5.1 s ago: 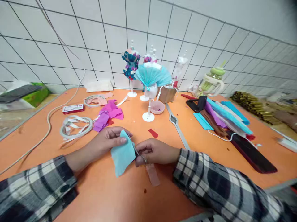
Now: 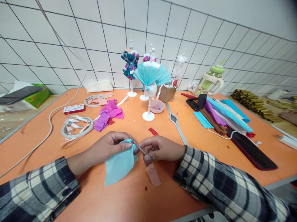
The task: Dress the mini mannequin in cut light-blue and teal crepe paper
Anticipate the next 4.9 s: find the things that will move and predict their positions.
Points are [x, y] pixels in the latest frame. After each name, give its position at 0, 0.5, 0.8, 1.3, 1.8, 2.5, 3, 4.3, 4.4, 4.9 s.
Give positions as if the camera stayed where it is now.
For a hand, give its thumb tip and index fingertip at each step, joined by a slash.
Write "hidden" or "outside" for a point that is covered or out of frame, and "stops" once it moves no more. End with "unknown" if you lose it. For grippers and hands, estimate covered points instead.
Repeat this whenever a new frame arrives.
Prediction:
small metal scissors: [142, 151] [146, 139] [150, 133] [149, 132] [137, 123] [125, 119] [128, 125] [129, 126] [129, 126] hidden
light-blue crepe paper square: [120, 165] [122, 155] [122, 146] [124, 137] [132, 188] [133, 177] [131, 176] [115, 149] [129, 127] [129, 127]
light-blue crepe paper square: hidden hidden hidden hidden hidden hidden hidden [133, 150] [134, 148] [143, 140]
pale pink paper scrap: [153, 176] [153, 176] [153, 176] [151, 140] hidden hidden hidden [154, 126] stops
left hand: [134, 146]/[134, 150] [133, 138]/[127, 143] [128, 129]/[124, 133] [125, 126]/[122, 120] [132, 168]/[150, 166] [131, 159]/[147, 156] [133, 157]/[145, 154] [121, 130]/[122, 120] [114, 126]/[115, 119] [88, 125]/[79, 134]
right hand: [142, 162]/[133, 159] [139, 151]/[140, 144] [150, 143]/[151, 137] [154, 138]/[152, 138] [140, 128]/[139, 124] [126, 124]/[128, 118] [127, 129]/[130, 124] [128, 159]/[126, 147] [130, 155]/[130, 146] [141, 135]/[141, 134]

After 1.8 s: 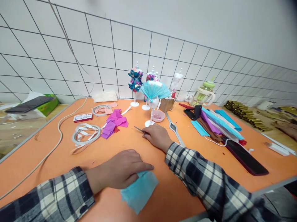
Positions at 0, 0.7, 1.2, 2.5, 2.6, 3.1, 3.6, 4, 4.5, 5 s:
small metal scissors: [141, 131] [129, 127] [132, 133] [134, 134] stops
light-blue crepe paper square: [140, 191] [140, 180] [138, 179] [124, 154] [135, 134] stops
light-blue crepe paper square: hidden hidden hidden [138, 156] [139, 154] [147, 146] [147, 142] [156, 137] stops
white tape roll with loose backing strip: [86, 134] [86, 134] [86, 134] [86, 134] [86, 134] [85, 131] [83, 118] [125, 143] [128, 141] [127, 139]
left hand: [138, 173]/[154, 170] [137, 165]/[152, 162] [138, 162]/[149, 159] [128, 138]/[128, 128] [122, 133]/[122, 127] [97, 133]/[88, 141] [97, 128]/[92, 114] [132, 164]/[138, 149] [133, 154]/[138, 149] [128, 156]/[134, 137]
right hand: [144, 135]/[142, 132] [131, 132]/[132, 126] [132, 137]/[134, 132] [134, 164]/[131, 153] [135, 161]/[135, 152] [144, 142]/[145, 141] [148, 137]/[145, 134] [139, 149]/[139, 147] [136, 151]/[141, 143] [137, 150]/[135, 149]

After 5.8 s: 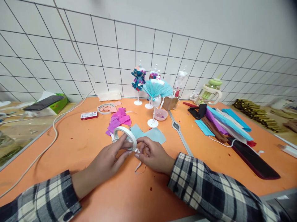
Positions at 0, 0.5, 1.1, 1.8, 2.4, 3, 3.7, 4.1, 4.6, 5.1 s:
light-blue crepe paper square: [137, 131] [137, 131] [137, 131] [137, 131] [127, 157] [134, 126] [132, 122] [138, 123] stops
light-blue crepe paper square: [155, 136] [155, 136] [161, 149] [161, 163] [139, 161] [137, 116] [139, 113] [143, 115] stops
white tape roll with loose backing strip: [125, 139] [119, 135] [115, 135] [96, 128] [96, 132] [111, 138] [111, 136] [107, 132] [125, 148] [125, 147]
left hand: [128, 151]/[131, 132] [125, 145]/[122, 124] [127, 145]/[121, 125] [102, 133]/[101, 117] [85, 124]/[95, 114] [107, 134]/[117, 133] [103, 133]/[113, 127] [106, 133]/[115, 122] [133, 158]/[137, 139] [136, 157]/[138, 140]
right hand: [136, 155]/[134, 145] [138, 153]/[141, 154] [130, 185]/[143, 178] [155, 151]/[154, 147] [123, 152]/[128, 148] [137, 122]/[138, 124] [135, 124]/[136, 124] [141, 131]/[137, 129] [135, 155]/[133, 152] [133, 156]/[136, 156]

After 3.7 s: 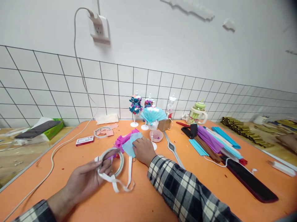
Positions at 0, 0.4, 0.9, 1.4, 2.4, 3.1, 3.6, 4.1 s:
light-blue crepe paper square: [130, 146] [138, 150] stops
white tape roll with loose backing strip: [111, 164] [108, 160] [124, 176] stops
left hand: [103, 161]/[112, 153] [105, 160]/[114, 147] [132, 187]/[135, 164] [134, 187]/[136, 166] [135, 193]/[138, 168] [136, 193]/[137, 170] [133, 192]/[136, 181] [131, 194]/[129, 197]
right hand: [133, 147]/[134, 147] [139, 155]/[135, 153] [134, 184]/[132, 180] [131, 186]/[134, 185] [130, 188]/[131, 182] [129, 190]/[130, 183] [134, 185]/[132, 185] [134, 187]/[132, 187]

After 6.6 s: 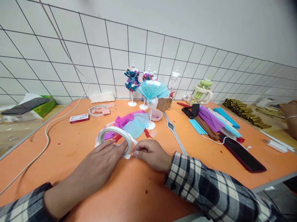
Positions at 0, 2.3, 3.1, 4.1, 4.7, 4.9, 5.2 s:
white tape roll with loose backing strip: [115, 141] [93, 131] stops
left hand: [112, 157]/[131, 146] [93, 135]/[98, 125] [101, 140]/[106, 134] [106, 148]/[116, 142] [107, 150]/[117, 144] stops
right hand: [133, 155]/[134, 158] [163, 134]/[159, 125] [161, 144]/[161, 148] [164, 142]/[161, 144] [166, 136]/[161, 134] [165, 137]/[162, 134] [165, 139]/[163, 135]

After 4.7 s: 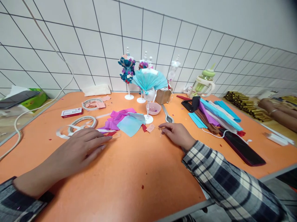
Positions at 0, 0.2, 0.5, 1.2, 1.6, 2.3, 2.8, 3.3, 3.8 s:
left hand: [101, 145]/[112, 139] [101, 145]/[112, 139] [102, 147]/[113, 140] [104, 147]/[114, 143] [110, 153]/[121, 148] stops
right hand: [163, 130]/[158, 128] [163, 131]/[160, 128] [162, 133]/[160, 129] [164, 129]/[161, 130] [161, 115]/[158, 112] [159, 114]/[157, 113] [159, 115]/[157, 114] [158, 119]/[158, 112] [159, 117]/[154, 116]

